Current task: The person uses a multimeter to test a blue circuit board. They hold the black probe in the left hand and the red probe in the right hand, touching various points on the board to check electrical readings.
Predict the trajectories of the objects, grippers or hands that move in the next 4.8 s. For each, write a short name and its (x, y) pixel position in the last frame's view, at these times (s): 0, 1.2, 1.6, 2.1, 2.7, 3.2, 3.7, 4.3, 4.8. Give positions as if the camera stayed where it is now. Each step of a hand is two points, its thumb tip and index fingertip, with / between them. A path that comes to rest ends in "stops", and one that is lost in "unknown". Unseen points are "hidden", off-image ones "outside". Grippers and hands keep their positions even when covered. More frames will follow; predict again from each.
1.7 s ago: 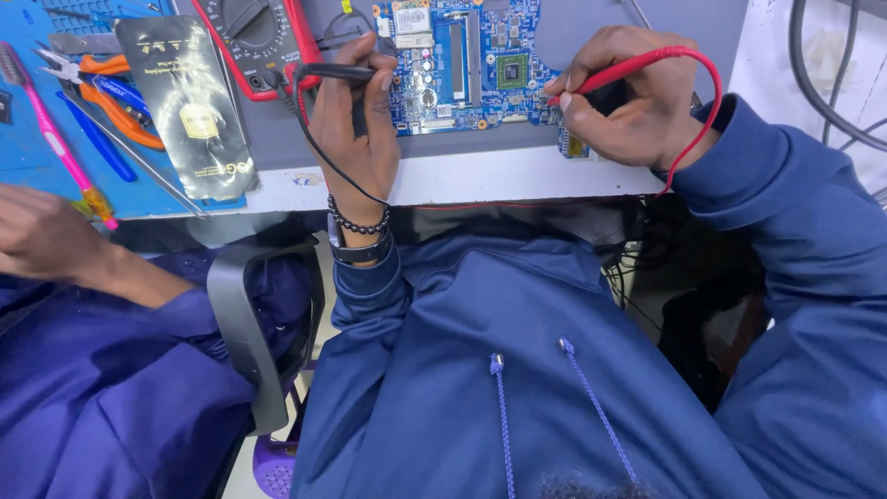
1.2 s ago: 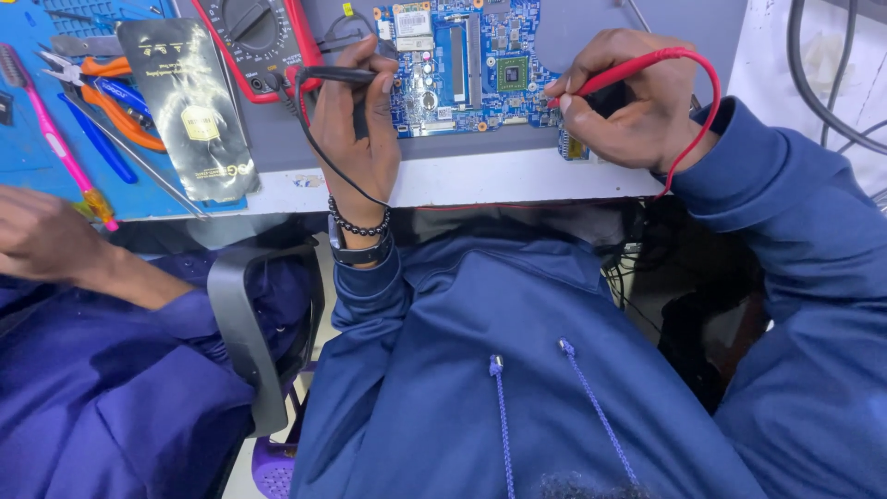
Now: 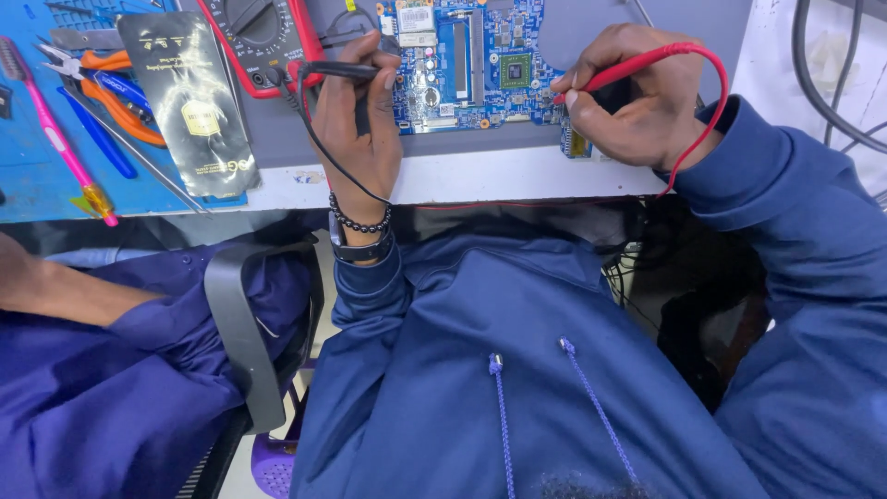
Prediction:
red multimeter probe: (622, 69) (624, 69) (623, 69) (622, 70) (625, 65) (634, 47) (650, 36) (659, 53) (655, 56)
right hand: (569, 88)/(580, 81) (571, 86)/(582, 77) (569, 84)/(581, 78) (570, 89)/(581, 80) (577, 82)/(583, 79) (580, 64)/(592, 62) (583, 68)/(605, 50) (602, 67)/(618, 56) (597, 71)/(616, 57)

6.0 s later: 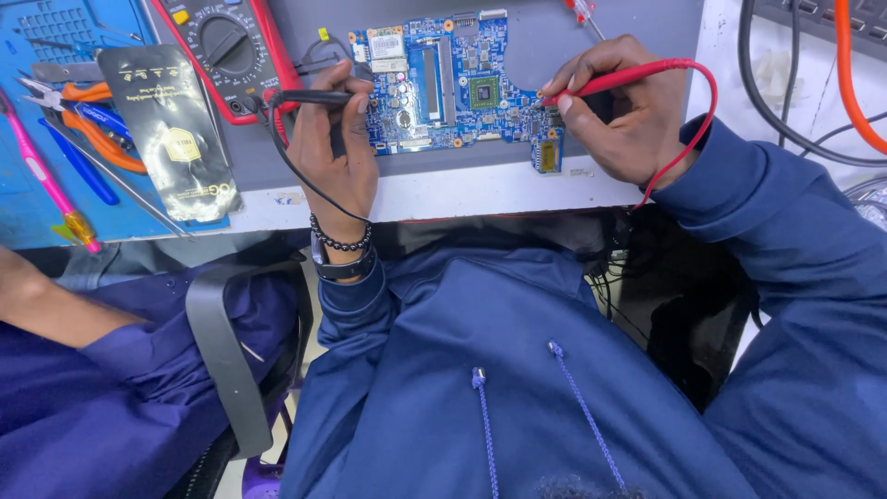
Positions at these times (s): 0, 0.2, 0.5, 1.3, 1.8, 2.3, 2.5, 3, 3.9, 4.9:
red multimeter probe: (615, 79) (615, 80) (615, 80) (616, 80) (613, 83) (610, 85) (609, 88) stops
right hand: (561, 92)/(575, 81) (561, 92)/(575, 81) (563, 93)/(578, 82) (561, 92)/(579, 80) (560, 98)/(573, 85) (555, 102)/(569, 86) (554, 104)/(569, 90) (553, 105)/(567, 92) stops

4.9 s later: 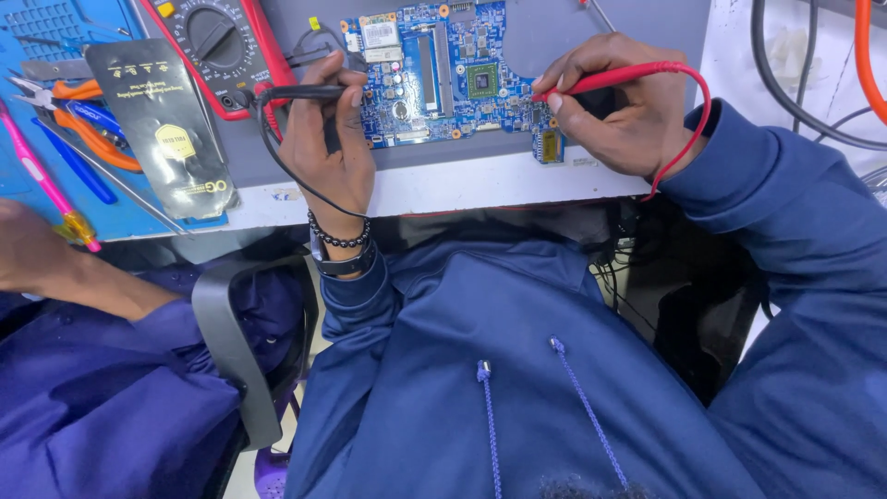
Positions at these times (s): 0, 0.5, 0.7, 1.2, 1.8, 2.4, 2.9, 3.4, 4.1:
red multimeter probe: (607, 79) (609, 76) (610, 77) (611, 77) (608, 79) (611, 81) (618, 79) (625, 76) (624, 74)
right hand: (553, 97)/(562, 80) (555, 91)/(566, 79) (555, 94)/(564, 80) (556, 95)/(565, 81) (554, 99)/(562, 84) (557, 101)/(564, 84) (563, 95)/(575, 79) (574, 86)/(585, 78) (570, 85)/(583, 77)

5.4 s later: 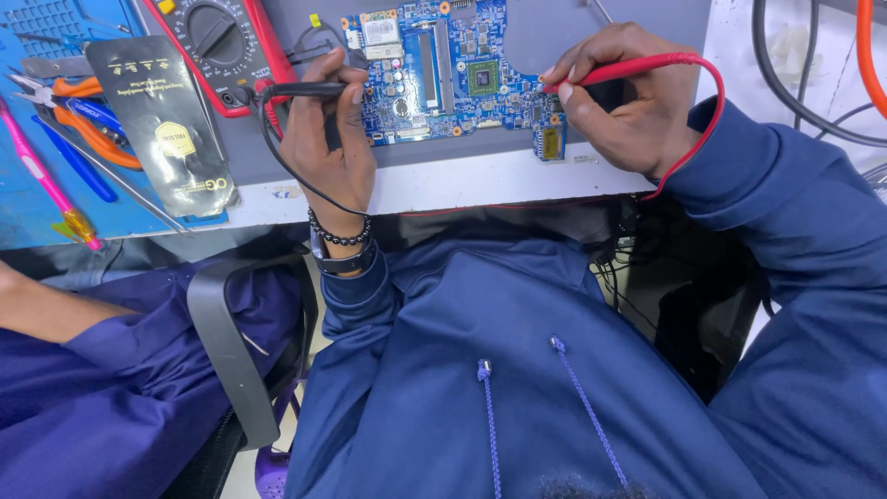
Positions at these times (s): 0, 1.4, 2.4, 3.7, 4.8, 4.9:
red multimeter probe: (618, 69) (614, 72) (616, 70) (573, 2) outside outside
right hand: (564, 83)/(579, 74) (561, 86)/(575, 74) (564, 85)/(577, 72) (516, 18)/outside outside outside

